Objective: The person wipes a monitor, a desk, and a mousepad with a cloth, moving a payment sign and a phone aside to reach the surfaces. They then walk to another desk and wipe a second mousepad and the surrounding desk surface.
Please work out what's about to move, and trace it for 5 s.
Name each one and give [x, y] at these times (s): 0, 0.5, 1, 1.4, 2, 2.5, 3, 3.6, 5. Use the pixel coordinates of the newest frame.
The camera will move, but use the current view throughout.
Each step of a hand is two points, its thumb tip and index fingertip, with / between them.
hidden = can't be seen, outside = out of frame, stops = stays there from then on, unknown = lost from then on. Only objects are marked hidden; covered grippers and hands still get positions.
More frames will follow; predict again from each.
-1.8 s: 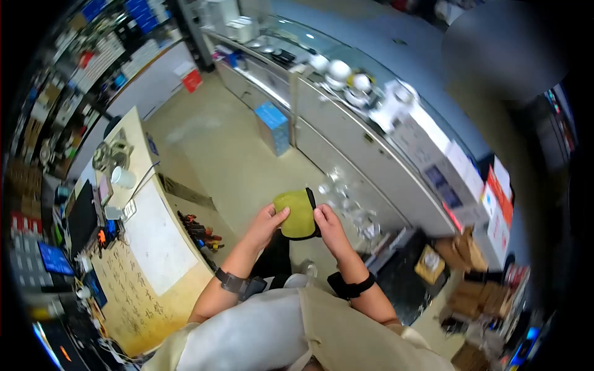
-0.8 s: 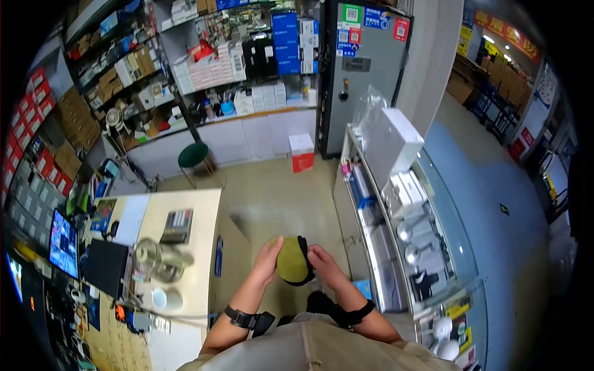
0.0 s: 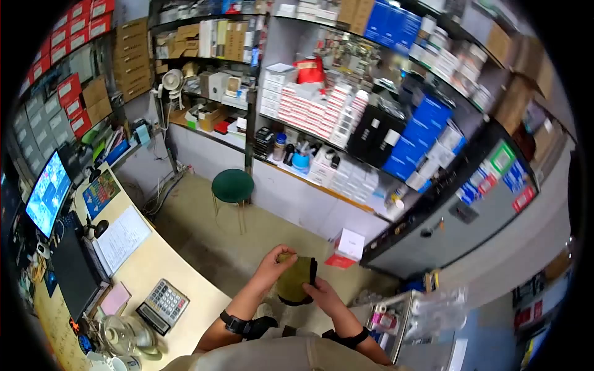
olive-green cloth with black trim: [295, 279] [238, 192] [194, 150] [159, 145] [134, 149] [114, 159] [98, 154] [102, 169] [87, 184]
black wired computer mouse: [94, 174] [94, 174] [94, 174] [94, 174] [94, 174] [94, 174] [91, 175] [93, 204] [93, 204]
left hand: [295, 258]/[296, 253] [231, 193]/[227, 192] [189, 149]/[184, 150] [152, 147]/[150, 147] [102, 127]/[99, 124] [98, 177]/[95, 173] [88, 174]/[87, 170] [102, 176]/[96, 177] [101, 180]/[96, 181]
right hand: [303, 285]/[300, 279] [244, 188]/[240, 191] [195, 145]/[190, 155] [162, 140]/[158, 147] [133, 144]/[135, 149] [113, 158]/[114, 157] [100, 154]/[97, 152] [103, 173]/[95, 172] [92, 184]/[83, 185]

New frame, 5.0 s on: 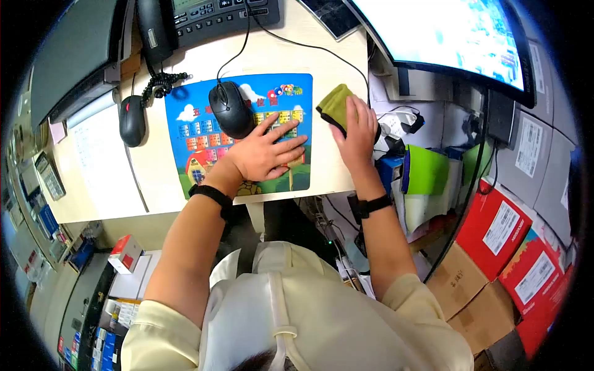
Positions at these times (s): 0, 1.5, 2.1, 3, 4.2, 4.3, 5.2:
olive-green cloth with black trim: [343, 109] [313, 201] [316, 202] [306, 203] [318, 214] [313, 210] [355, 188]
right hand: [332, 125]/[348, 97] [308, 211]/[317, 195] [309, 212]/[321, 195] [303, 214]/[312, 197] [334, 215]/[337, 206] [330, 215]/[332, 208] [367, 188]/[362, 197]

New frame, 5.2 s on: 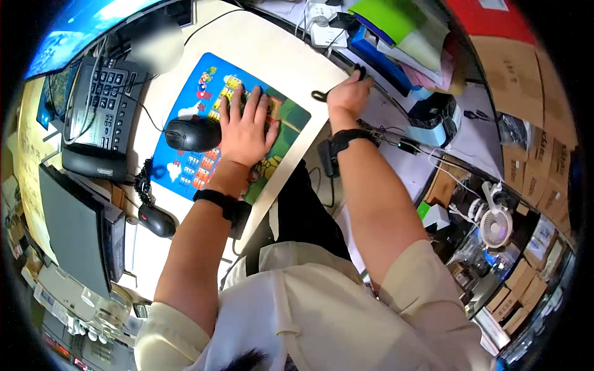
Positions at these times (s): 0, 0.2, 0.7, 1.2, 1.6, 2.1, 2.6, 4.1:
olive-green cloth with black trim: [349, 82] [352, 77] [347, 90] [342, 98] [340, 103] [354, 81] [320, 122] [345, 93]
left hand: [275, 121]/[265, 95] [276, 117]/[267, 91] [275, 118]/[266, 92] [276, 119]/[267, 92] [277, 117]/[267, 92] [274, 121]/[266, 93] [249, 165]/[255, 137] [250, 165]/[253, 139]
right hand: [356, 71]/[364, 82] [358, 66]/[370, 78] [352, 79]/[359, 87] [346, 86]/[356, 96] [340, 93]/[352, 105] [355, 75]/[372, 80] [328, 106]/[356, 106] [348, 85]/[368, 91]

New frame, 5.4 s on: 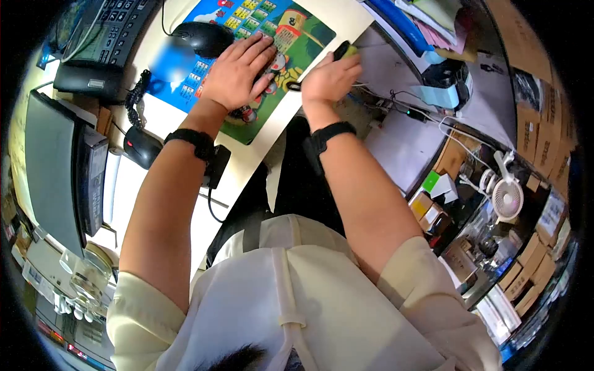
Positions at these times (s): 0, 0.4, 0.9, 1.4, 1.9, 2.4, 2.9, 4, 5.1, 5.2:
olive-green cloth with black trim: [340, 56] [309, 151] [286, 118] [345, 48] [342, 52] [356, 35] [359, 34] [353, 42] [358, 32] [369, 15]
right hand: [329, 54]/[360, 56] [308, 145]/[320, 134] [274, 114]/[311, 111] [352, 36]/[364, 42] [339, 43]/[360, 46] [365, 26]/[369, 34] [365, 28]/[371, 31] [357, 31]/[370, 35] [368, 17]/[371, 28] [373, 2]/[378, 8]

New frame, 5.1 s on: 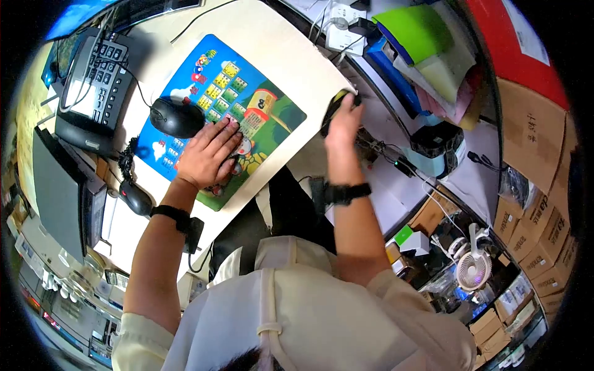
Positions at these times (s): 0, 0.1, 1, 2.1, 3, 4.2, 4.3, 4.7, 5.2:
olive-green cloth with black trim: [338, 106] [355, 84] [368, 34] [325, 63] [326, 60] [323, 57] [338, 74] [308, 45] [316, 52]
left hand: [229, 158]/[239, 133] [229, 158]/[239, 134] [227, 155]/[238, 133] [263, 109]/[248, 85] stops
right hand: [350, 92]/[356, 97] [361, 71]/[370, 73] [379, 28]/[372, 17] [312, 54]/[316, 41] [314, 50]/[320, 35] [310, 47]/[314, 36] [326, 64]/[331, 53] [297, 37]/[304, 27] [303, 42]/[311, 31]

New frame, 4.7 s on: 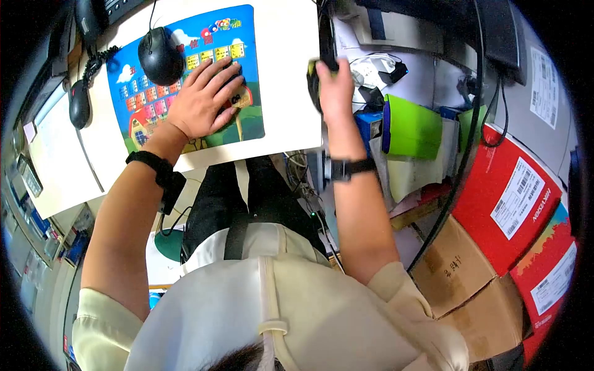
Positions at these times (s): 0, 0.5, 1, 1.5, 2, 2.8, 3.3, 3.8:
olive-green cloth with black trim: [317, 79] [318, 89] [317, 76] [317, 52] [283, 11] [260, 112] [244, 131] [244, 131]
right hand: [315, 66]/[329, 62] [316, 74]/[330, 70] [316, 64]/[329, 61] [314, 38]/[331, 34] [277, 29]/[279, 3] [245, 111]/[263, 72] [74, 230]/[57, 222] [46, 224]/[41, 219]

